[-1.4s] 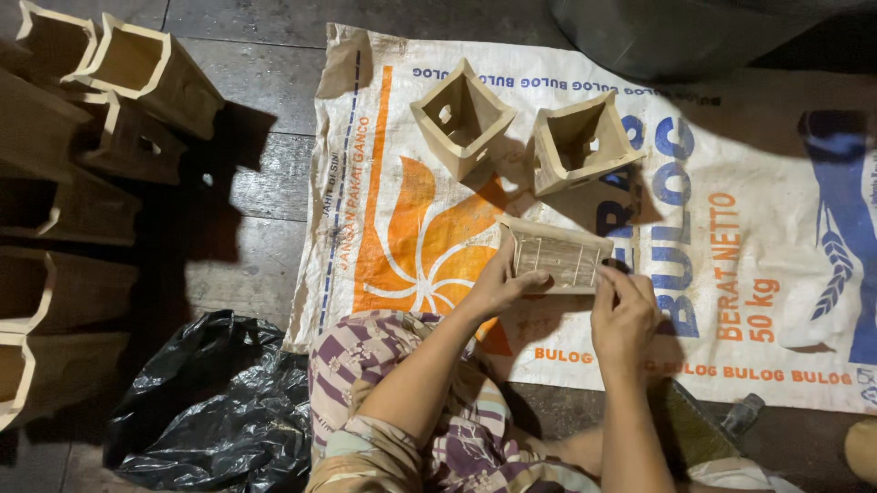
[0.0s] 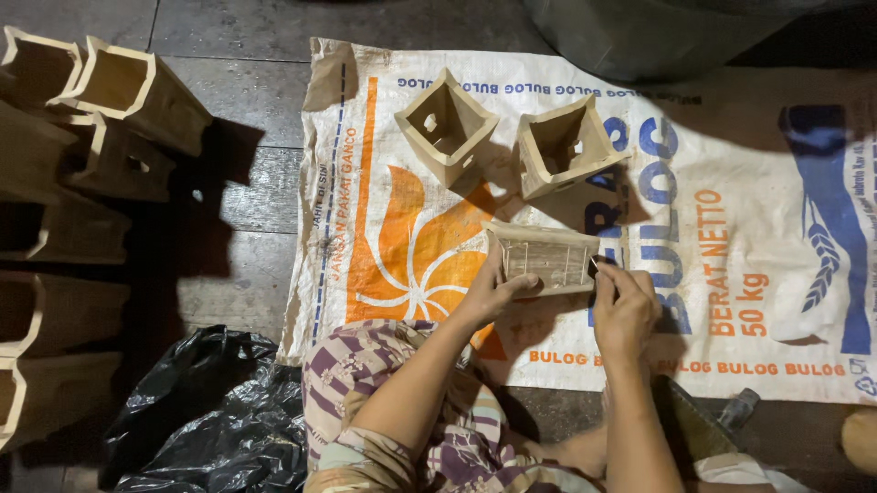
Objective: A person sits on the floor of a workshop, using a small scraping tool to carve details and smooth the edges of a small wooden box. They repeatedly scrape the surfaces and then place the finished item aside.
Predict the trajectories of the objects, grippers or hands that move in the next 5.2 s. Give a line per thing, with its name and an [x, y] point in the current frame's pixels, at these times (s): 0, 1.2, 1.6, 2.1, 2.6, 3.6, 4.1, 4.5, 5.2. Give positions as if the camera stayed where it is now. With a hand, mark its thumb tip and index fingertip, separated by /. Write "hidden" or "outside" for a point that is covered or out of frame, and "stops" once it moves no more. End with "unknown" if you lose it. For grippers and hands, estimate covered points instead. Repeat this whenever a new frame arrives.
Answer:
small carved wooden box: [545, 262] [547, 263] [548, 261] [544, 256] [546, 262] [547, 259] [555, 277] [542, 267] [546, 264]
small scraping tool: [593, 263] [593, 283] [541, 271] [520, 261] [516, 281] [516, 268] [545, 357] [588, 270] [573, 292]
left hand: [535, 282]/[521, 236] [538, 280]/[526, 237] [497, 236]/[510, 228] [475, 239]/[521, 226] [484, 255]/[519, 245] [488, 243]/[545, 255] [535, 274]/[541, 266] [532, 270]/[530, 252] [539, 270]/[533, 254]
right hand: [601, 275]/[599, 268] [602, 299]/[600, 287] [544, 282]/[540, 274] [524, 269]/[518, 263] [517, 300]/[513, 292] [521, 282]/[518, 281] [559, 363]/[548, 356] [599, 284]/[593, 274] [575, 305]/[569, 302]

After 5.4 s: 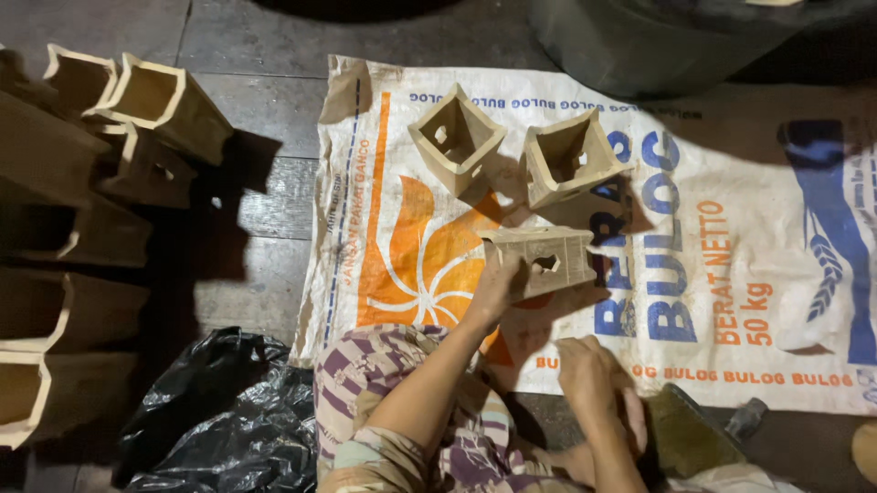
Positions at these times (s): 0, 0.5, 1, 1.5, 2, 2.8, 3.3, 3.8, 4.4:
small scraping tool: [566, 283] [540, 263] [536, 260] [526, 321] [515, 248] [561, 253] [589, 256] [585, 253] [581, 250]
left hand: [518, 250]/[516, 272] [503, 260]/[504, 244] [514, 238]/[520, 239] [506, 241]/[517, 241] [508, 240]/[519, 241] [552, 277]/[541, 252] [558, 271]/[545, 259] [548, 265]/[535, 251] [555, 266]/[543, 253]
right hand: [567, 355]/[553, 342] [550, 264]/[543, 260] [541, 272]/[533, 266] [536, 327]/[532, 325] [524, 266]/[517, 253] [565, 321]/[556, 314] [598, 269]/[592, 257] [578, 321]/[576, 324] [587, 268]/[580, 254]

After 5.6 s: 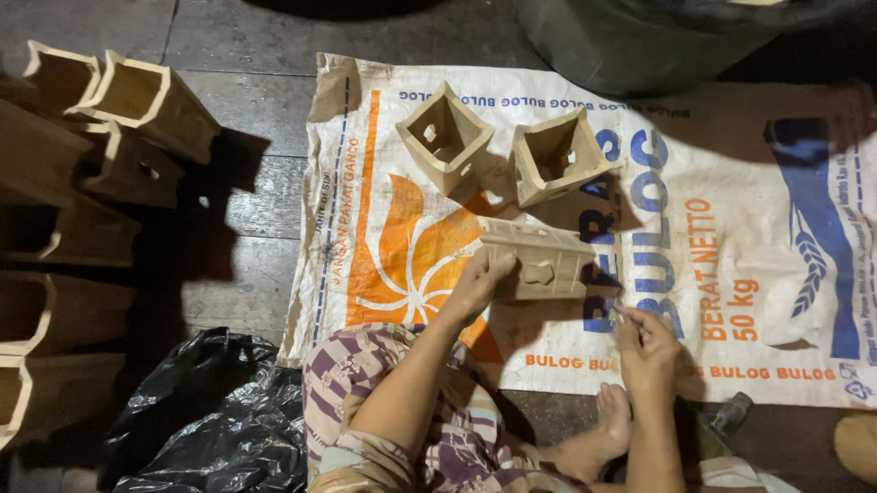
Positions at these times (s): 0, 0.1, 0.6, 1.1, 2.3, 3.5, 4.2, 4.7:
small scraping tool: [614, 307] [592, 294] [568, 266] [565, 296] [523, 283] [522, 304] [512, 258] [511, 303]
left hand: [515, 259]/[515, 260] [526, 262]/[526, 267] [504, 256]/[517, 265] [526, 259]/[513, 274] [483, 254]/[521, 275] [473, 234]/[521, 238] [477, 251]/[507, 282] [475, 244]/[496, 280]
right hand: [627, 323]/[620, 309] [600, 308]/[602, 300] [578, 282]/[575, 273] [572, 306]/[564, 303] [531, 307]/[524, 305] [533, 314]/[527, 311] [517, 270]/[509, 264] [524, 314]/[516, 303]

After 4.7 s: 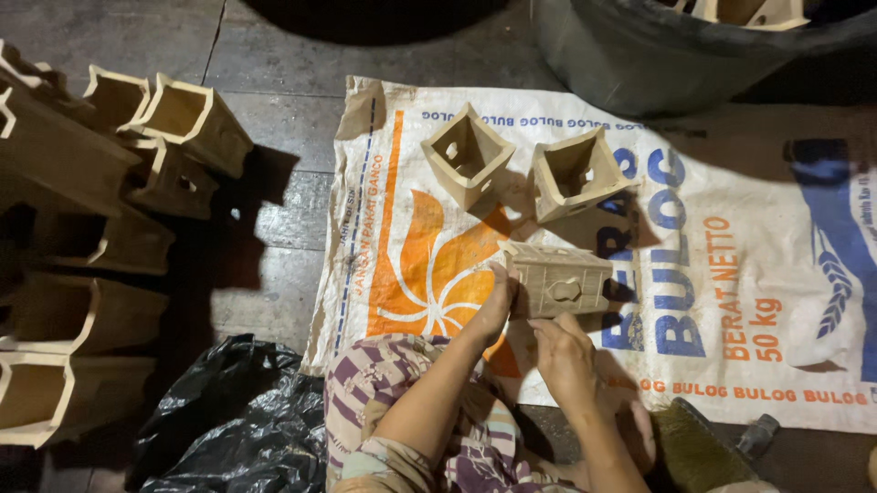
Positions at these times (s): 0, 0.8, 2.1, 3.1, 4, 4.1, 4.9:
small carved wooden box: [556, 279] [558, 276] [565, 286] [560, 325] [565, 308] stops
small scraping tool: [528, 320] [529, 286] [595, 328] [638, 374] [621, 310] [617, 311] [618, 330]
left hand: [493, 262]/[513, 297] [509, 249]/[556, 286] [553, 300]/[541, 282] [550, 335]/[538, 314] [563, 340]/[543, 310] [566, 340]/[545, 310] [554, 333]/[533, 310]
right hand: [540, 331]/[532, 320] [535, 302]/[530, 293] [609, 339]/[602, 334] [634, 373]/[632, 364] [629, 327]/[624, 316] [625, 329]/[620, 318] [628, 353]/[622, 340]

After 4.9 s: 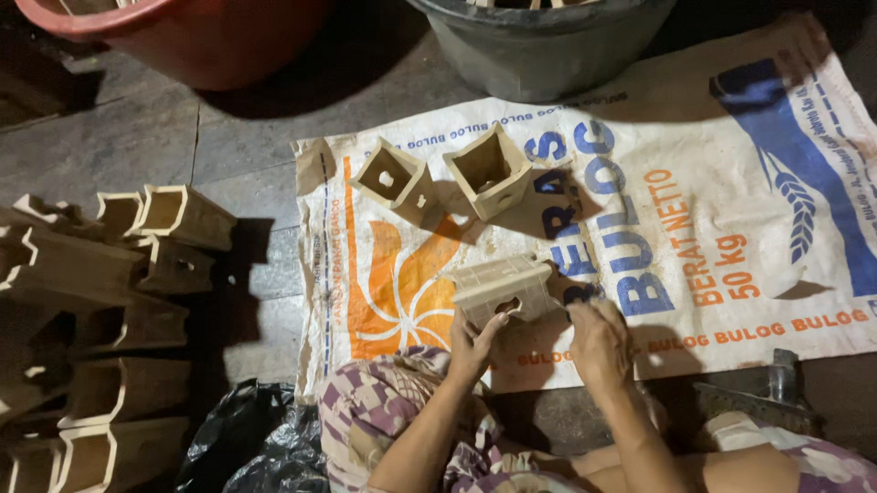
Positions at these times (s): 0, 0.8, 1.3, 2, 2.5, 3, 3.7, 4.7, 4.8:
small scraping tool: [565, 304] [537, 294] [539, 323] [556, 311] [500, 298] [495, 299] [553, 290] [558, 323] [564, 296]
left hand: [498, 321]/[478, 304] [505, 320]/[487, 314] [502, 330]/[484, 327] [482, 304]/[488, 316] [463, 307]/[475, 284] [464, 304]/[476, 282] [517, 327]/[492, 294] [515, 318]/[492, 288] [514, 317]/[492, 291]
right hand: [578, 323]/[571, 313] [541, 310]/[536, 303] [548, 338]/[539, 321] [567, 320]/[560, 308] [510, 309]/[501, 303] [502, 314]/[497, 308] [559, 305]/[553, 296] [570, 330]/[562, 327] [572, 313]/[565, 304]

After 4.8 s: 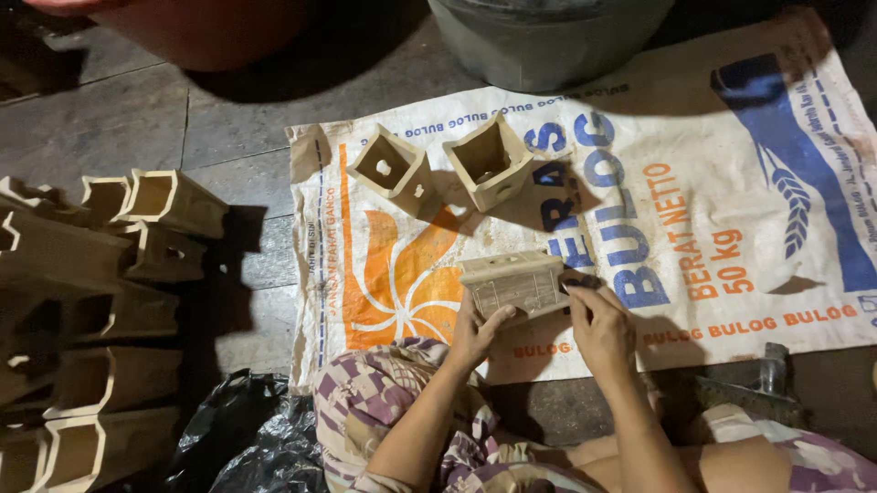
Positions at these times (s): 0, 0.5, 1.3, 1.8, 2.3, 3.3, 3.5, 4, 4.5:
small carved wooden box: [515, 288] [514, 286] [508, 278] [510, 279] [507, 275] [503, 272] [505, 274] [499, 272] [504, 283]
small scraping tool: [563, 286] [554, 277] [550, 280] [547, 281] [536, 279] [492, 283] [496, 300] [506, 298] [515, 296]
left hand: [514, 306]/[492, 280] [517, 309]/[490, 272] [508, 329]/[500, 288] [488, 309]/[483, 292] [493, 299]/[486, 283] [450, 280]/[492, 270] [452, 283]/[491, 280] [497, 305]/[474, 261] [491, 293]/[495, 281]
right hand: [570, 303]/[564, 293] [560, 286]/[554, 279] [598, 336]/[592, 331] [555, 292]/[549, 284] [542, 304]/[534, 295] [503, 303]/[494, 284] [512, 323]/[499, 298] [583, 323]/[574, 316] [525, 312]/[519, 299]

